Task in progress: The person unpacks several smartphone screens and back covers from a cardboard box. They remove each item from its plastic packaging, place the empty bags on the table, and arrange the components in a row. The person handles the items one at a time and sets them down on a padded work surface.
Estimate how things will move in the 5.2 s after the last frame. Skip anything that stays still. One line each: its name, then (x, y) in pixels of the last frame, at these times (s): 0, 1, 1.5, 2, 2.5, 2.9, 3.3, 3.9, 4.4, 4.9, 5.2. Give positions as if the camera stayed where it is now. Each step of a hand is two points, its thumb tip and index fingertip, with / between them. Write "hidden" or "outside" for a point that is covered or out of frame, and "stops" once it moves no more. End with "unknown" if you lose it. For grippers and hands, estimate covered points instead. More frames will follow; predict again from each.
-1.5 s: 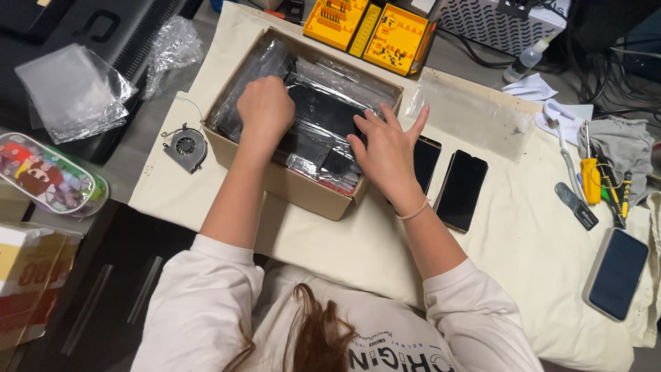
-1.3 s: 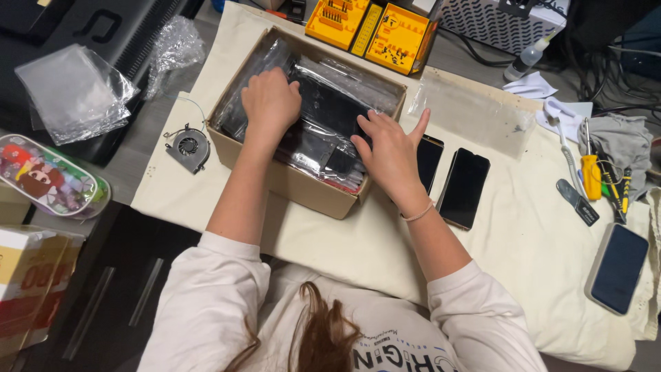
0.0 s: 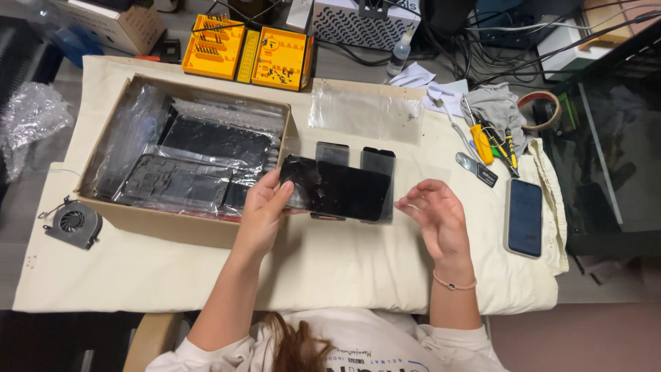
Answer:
cracked black phone screen: (336, 189) (332, 184) (334, 194) (334, 197) (369, 192) (386, 195) (372, 197) (368, 191) stops
clear plastic sleeve: (339, 186) (353, 183) (342, 189) (341, 190) (346, 188) (243, 158) (254, 164) (297, 195) (355, 188) (365, 116) (370, 109)
left hand: (285, 187)/(291, 175) (279, 182)/(286, 167) (282, 187)/(290, 172) (284, 189)/(293, 173) (276, 187)/(285, 173) (216, 182)/(220, 165) (232, 183)/(237, 167) (276, 197)/(286, 180) (314, 164)/(327, 157) (311, 97)/(315, 98) (320, 99)/(313, 92)
right hand: (433, 193)/(420, 184) (429, 190)/(437, 189) (443, 224)/(404, 203) (410, 234)/(383, 210) (450, 207)/(417, 189) (442, 204)/(421, 198) (421, 208)/(409, 200) (409, 207)/(423, 188) (395, 239)/(396, 236) (425, 115)/(426, 110) (415, 98)/(423, 89)

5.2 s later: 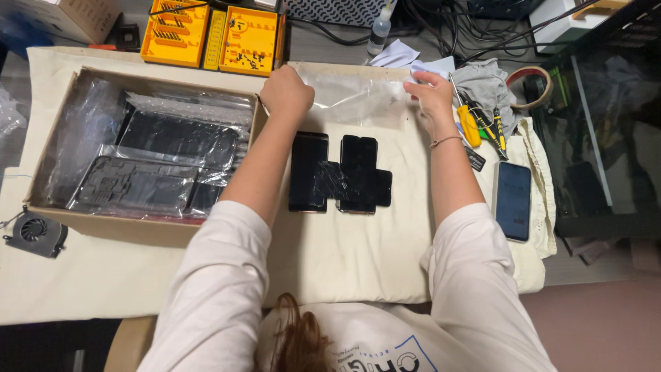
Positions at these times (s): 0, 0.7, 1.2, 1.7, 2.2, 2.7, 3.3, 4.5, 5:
cracked black phone screen: (353, 184) (353, 184) (347, 190) (356, 163) (321, 171) (312, 177) (302, 185) stops
clear plastic sleeve: (356, 98) (348, 101) (344, 109) stops
gray phone back frame: (147, 187) (147, 187) (147, 187) (147, 187) (147, 187) (147, 187) (147, 187) (144, 187) (277, 172)
clear plastic sleeve: (147, 185) (147, 185) (147, 185) (147, 185) (147, 185) (147, 185) (147, 185) (148, 192) (277, 176)
left hand: (300, 90)/(292, 83) (300, 89)/(277, 68) (316, 192)/(312, 175) (343, 219)/(337, 193) (297, 204)/(293, 186) (296, 198)/(289, 186) (277, 230)/(278, 209) (105, 181)/(94, 159) (232, 179)/(213, 152)
right hand: (403, 84)/(412, 75) (379, 106)/(403, 83) (357, 214)/(354, 169) (358, 200)/(384, 145) (340, 173)/(341, 171) (328, 173)/(330, 176) (294, 173)/(306, 180) (206, 245)/(201, 214) (327, 180)/(323, 167)

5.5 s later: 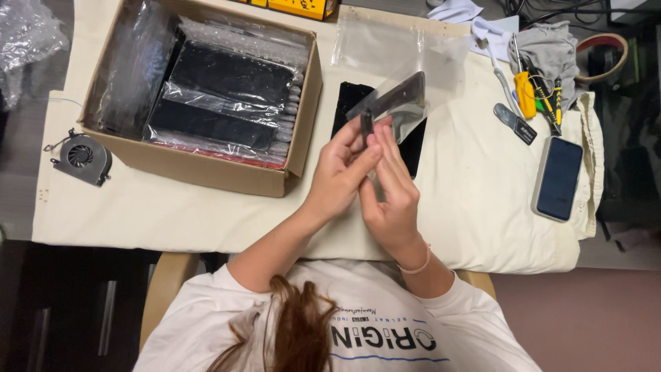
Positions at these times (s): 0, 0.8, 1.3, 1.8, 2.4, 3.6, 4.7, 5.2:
gray phone back frame: (390, 103) (373, 132) (380, 129) (383, 133) (388, 140) (399, 145) stops
clear plastic sleeve: (390, 110) (375, 129) (381, 126) (401, 130) (389, 136) (302, 102) (420, 51) (417, 52)
left hand: (380, 148)/(376, 109) (358, 153)/(356, 122) (326, 136)/(328, 105) (328, 130)/(329, 103) (332, 134)/(331, 108) (258, 125)/(266, 107) (365, 14)/(368, 17) (369, 17)/outside
right hand: (362, 166)/(367, 137) (374, 155)/(387, 136) (482, 144)/(481, 135) (470, 150)/(481, 144) (454, 187)/(436, 159) (434, 161)/(434, 149) (485, 58)/(481, 71) (469, 63)/(481, 70)

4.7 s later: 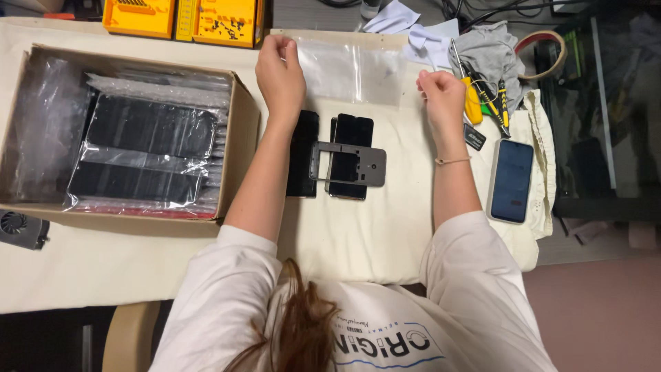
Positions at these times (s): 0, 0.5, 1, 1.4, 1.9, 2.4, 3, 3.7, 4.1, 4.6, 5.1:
gray phone back frame: (348, 164) (348, 164) (353, 156) (358, 141) (353, 143) (350, 147) (343, 149) stops
clear plastic sleeve: (353, 72) (353, 72) (336, 71) stops
glossy black phone screen: (151, 128) (151, 128) (151, 128) (151, 128) (151, 128) (151, 128) (159, 119) (150, 103) (236, 165) (375, 152) (306, 173)
clear plastic sleeve: (150, 134) (150, 134) (150, 134) (150, 134) (150, 134) (150, 134) (157, 127) (149, 114) (229, 169) (368, 148) (307, 164)
left hand: (288, 44)/(292, 46) (298, 43)/(271, 25) (332, 176)/(329, 138) (358, 176)/(327, 144) (373, 179)/(339, 168) (356, 175)/(329, 165) (59, 112)/(71, 114) (78, 98)/(78, 101) (175, 128)/(174, 130) (311, 187)/(314, 155) (247, 186)/(255, 179)
right hand: (422, 71)/(420, 84) (408, 76)/(422, 82) (383, 168)/(387, 167) (391, 146)/(396, 132) (361, 119)/(367, 111) (369, 114)/(380, 111) (197, 162)/(201, 134) (193, 166)/(195, 138) (269, 192)/(275, 196) (329, 178)/(343, 168) (428, 162)/(429, 156)

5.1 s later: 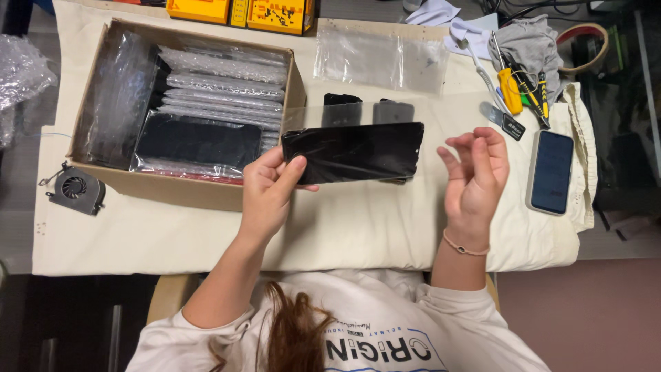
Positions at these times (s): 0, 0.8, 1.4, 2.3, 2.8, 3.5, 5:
glossy black phone screen: (352, 153) (335, 151) (350, 168) (381, 160) (391, 140) (385, 145) (373, 140)
clear plastic sleeve: (354, 144) (351, 146) (367, 160) (365, 154) (207, 122) (295, 155) (415, 124)
left hand: (301, 160)/(307, 154) (280, 163)/(284, 159) (297, 169)/(303, 163) (300, 165)/(309, 158) (169, 170)/(173, 161) (239, 169)/(251, 162) (352, 87)/(364, 106)
right hand: (480, 139)/(480, 134) (462, 151)/(473, 151) (446, 195)/(429, 169) (459, 188)/(440, 156) (458, 147)/(430, 139) (429, 146)/(425, 136) (493, 114)/(477, 122)

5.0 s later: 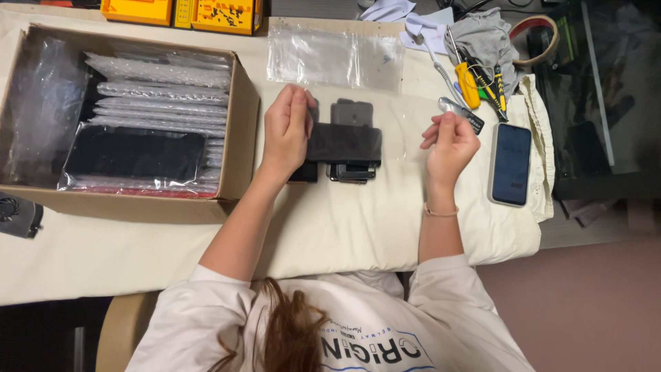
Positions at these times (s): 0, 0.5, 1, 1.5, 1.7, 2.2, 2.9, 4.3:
glossy black phone screen: (341, 144) (341, 144) (341, 144) (341, 144) (341, 144) (341, 144) (344, 139) (297, 126)
clear plastic sleeve: (367, 126) (343, 55) (338, 56) (334, 52) (334, 52) (344, 52) (336, 54) (336, 54)
left hand: (298, 90)/(315, 109) (281, 24)/(281, 37) (276, 25)/(273, 37) (279, 41)/(270, 32) (276, 40)/(268, 27) (280, 19)/(263, 28) (328, 163)/(350, 121) (313, 139)/(274, 104)
right hand: (448, 112)/(434, 120) (401, 51)/(405, 61) (400, 61)/(400, 62) (404, 61)/(412, 42) (402, 57)/(408, 45) (409, 58)/(421, 42) (430, 126)/(420, 125) (415, 124)/(408, 124)

